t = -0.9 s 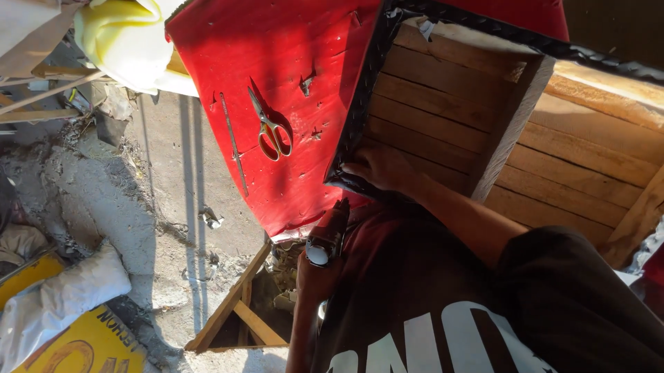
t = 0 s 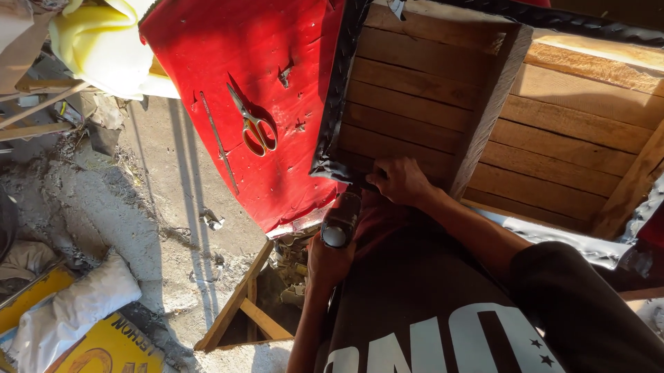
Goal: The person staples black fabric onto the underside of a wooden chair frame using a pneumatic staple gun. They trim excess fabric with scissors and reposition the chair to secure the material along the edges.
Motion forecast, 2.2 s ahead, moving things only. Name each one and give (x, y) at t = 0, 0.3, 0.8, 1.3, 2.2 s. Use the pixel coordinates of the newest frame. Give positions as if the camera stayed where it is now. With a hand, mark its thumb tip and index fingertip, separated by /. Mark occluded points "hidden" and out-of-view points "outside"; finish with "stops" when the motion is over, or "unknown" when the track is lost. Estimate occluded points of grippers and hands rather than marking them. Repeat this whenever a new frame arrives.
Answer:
pneumatic staple gun: (340, 218) (342, 213) (355, 218) (362, 223) (294, 220)
left hand: (349, 242)/(340, 247) (350, 235)/(346, 240) (368, 238)/(353, 240) (376, 242)/(360, 244) (273, 152)/(259, 144)
right hand: (366, 174)/(380, 178) (365, 173)/(374, 175) (363, 173)/(368, 169) (364, 177)/(370, 160) (348, 189)/(348, 172)

